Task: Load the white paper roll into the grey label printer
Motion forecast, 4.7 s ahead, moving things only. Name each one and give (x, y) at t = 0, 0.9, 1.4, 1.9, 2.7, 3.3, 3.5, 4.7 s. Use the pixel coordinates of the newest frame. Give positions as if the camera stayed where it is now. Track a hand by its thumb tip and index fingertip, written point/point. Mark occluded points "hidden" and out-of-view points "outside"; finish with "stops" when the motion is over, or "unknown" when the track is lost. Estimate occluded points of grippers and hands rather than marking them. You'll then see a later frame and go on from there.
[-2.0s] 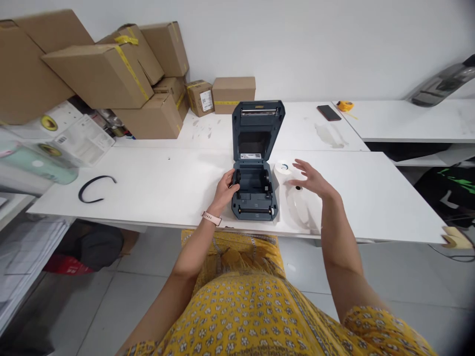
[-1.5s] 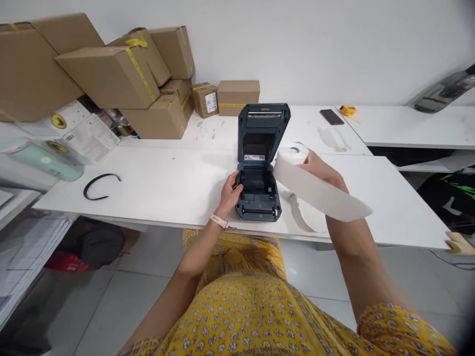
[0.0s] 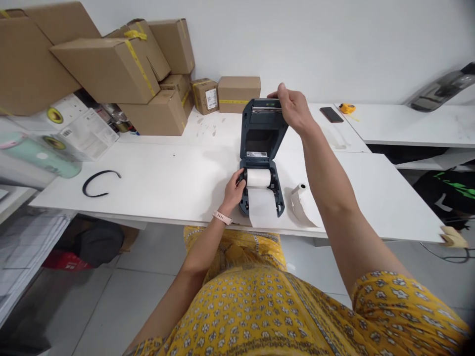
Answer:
grey label printer: (261, 166) (262, 184) (262, 182) (262, 181) (262, 183) (263, 179) (263, 181) (261, 165)
left hand: (245, 180)/(244, 169) (255, 194)/(240, 182) (256, 195)/(244, 182) (253, 200)/(242, 184) (266, 218)/(263, 231) (236, 201)/(234, 191) (244, 202)/(238, 188) (247, 171)/(239, 160)
right hand: (284, 82)/(269, 93) (273, 199)/(284, 183) (273, 199)/(279, 187) (273, 199)/(279, 186) (276, 201)/(282, 186) (266, 196)/(260, 193) (263, 197)/(259, 194) (287, 101)/(293, 84)

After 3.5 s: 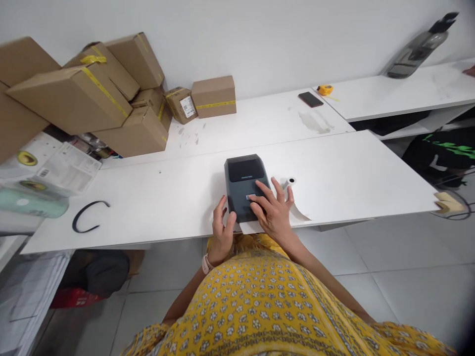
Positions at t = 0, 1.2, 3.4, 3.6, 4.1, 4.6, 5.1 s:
grey label printer: (248, 186) (244, 169) hidden hidden hidden (245, 167) (243, 166)
small white paper roll: (289, 183) (289, 183) (289, 183) (290, 184) (253, 183) (246, 188) (246, 188)
left hand: (232, 212)/(225, 197) (232, 178)/(222, 167) unknown
right hand: (250, 203)/(247, 200) (251, 105)/(256, 84) (286, 166)/(284, 151) (290, 186)/(284, 176) (255, 191)/(250, 179) (244, 189)/(243, 191) (244, 189)/(244, 191)

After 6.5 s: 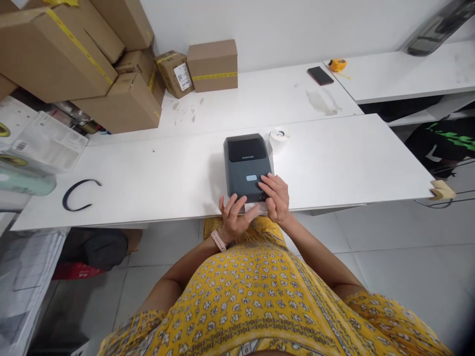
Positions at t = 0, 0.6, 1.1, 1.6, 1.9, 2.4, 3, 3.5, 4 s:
grey label printer: (249, 167) (249, 169) (248, 167) (249, 167) (249, 167) (251, 164) (247, 147) stops
small white paper roll: (246, 171) (246, 171) (246, 171) (246, 171) (246, 171) (246, 171) (246, 171) (247, 170) (288, 160)
left hand: (254, 213)/(255, 206) (249, 204)/(245, 193) (243, 207)/(249, 224) (254, 208)/(248, 223) (222, 199)/(228, 210) (221, 187)/(221, 168) (236, 167)/(227, 151) (236, 168)/(226, 151) (232, 169)/(220, 150)
right hand: (268, 198)/(259, 183) (271, 200)/(261, 185) (273, 194)/(259, 186) (262, 191)/(252, 180) (256, 185)/(248, 179) (274, 181)/(277, 151) (255, 79)/(270, 43) (241, 168)/(244, 172) (287, 168)/(278, 155)

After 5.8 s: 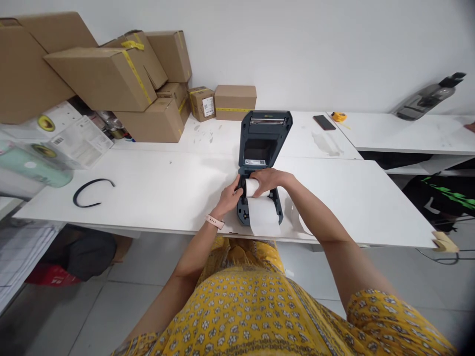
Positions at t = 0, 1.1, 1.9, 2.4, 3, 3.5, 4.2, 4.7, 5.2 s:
grey label printer: (261, 171) (265, 188) stops
left hand: (243, 189)/(239, 174) (259, 240)/(266, 244) (258, 241)/(259, 242) (249, 205)/(241, 191) (240, 213)/(238, 200) (249, 226)/(238, 215) (261, 226)/(261, 241) (250, 224)/(248, 243) (241, 216)/(242, 236)
right hand: (254, 197)/(251, 182) (280, 202)/(269, 188) (276, 209)/(270, 198) (273, 211)/(278, 195) (274, 215)/(283, 194) (275, 219)/(277, 200) (272, 220)/(277, 200) (274, 204)/(260, 201) (289, 213)/(276, 193)

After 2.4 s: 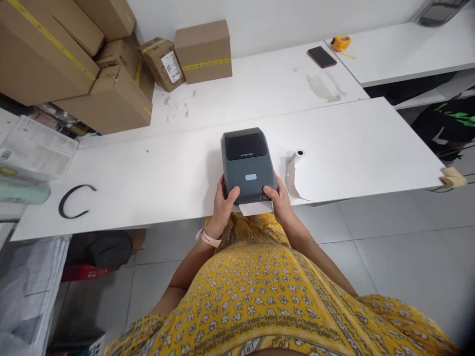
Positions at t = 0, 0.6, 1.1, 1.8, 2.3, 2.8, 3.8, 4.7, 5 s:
grey label printer: (248, 165) (249, 167) (249, 166) (249, 164) (246, 164) (248, 166) (245, 147) (245, 141) (246, 141)
left hand: (237, 186)/(227, 170) (228, 196)/(227, 181) (241, 207)/(229, 196) (252, 205)/(256, 218) (241, 205)/(243, 222) (229, 200)/(235, 218) (228, 155)/(217, 143) (229, 171)/(230, 157) (229, 171)/(231, 157)
right hand: (264, 186)/(269, 166) (265, 191)/(272, 166) (267, 195)/(266, 174) (264, 196)/(266, 173) (262, 180)/(247, 180) (280, 187)/(264, 167) (271, 89)/(276, 39) (243, 169)/(233, 150) (246, 171)/(235, 153)

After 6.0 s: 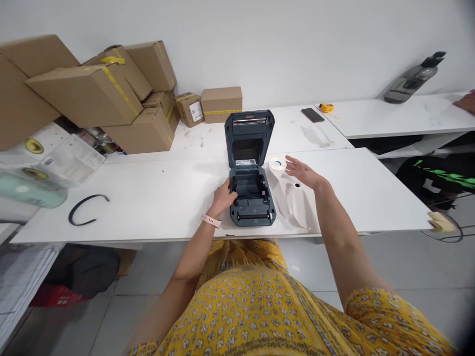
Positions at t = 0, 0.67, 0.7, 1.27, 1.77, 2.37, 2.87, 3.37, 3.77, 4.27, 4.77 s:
grey label printer: (249, 172) (251, 172) (251, 172) (251, 172) (250, 172) (252, 174) (255, 187) (251, 193) stops
small white paper roll: (295, 188) (270, 181) (261, 182) (249, 194) (250, 193) (250, 191) (251, 198) hidden hidden hidden hidden
left hand: (234, 195)/(236, 180) (234, 194)/(236, 180) (234, 194)/(236, 181) (235, 194)/(236, 181) (237, 160)/(230, 139) (255, 127)/(250, 111) (249, 199)/(254, 181) (246, 232)/(253, 220) (245, 229)/(253, 219) (236, 232)/(241, 230) (257, 227)/(258, 239)
right hand: (288, 175)/(284, 161) (270, 191)/(265, 179) (262, 192)/(258, 181) (247, 194)/(245, 193) (246, 192)/(251, 194) (253, 191)/(250, 190) (253, 233)/(243, 220) (259, 254)/(253, 246) (270, 226)/(262, 205) (275, 225)/(262, 206) (277, 224)/(266, 208)

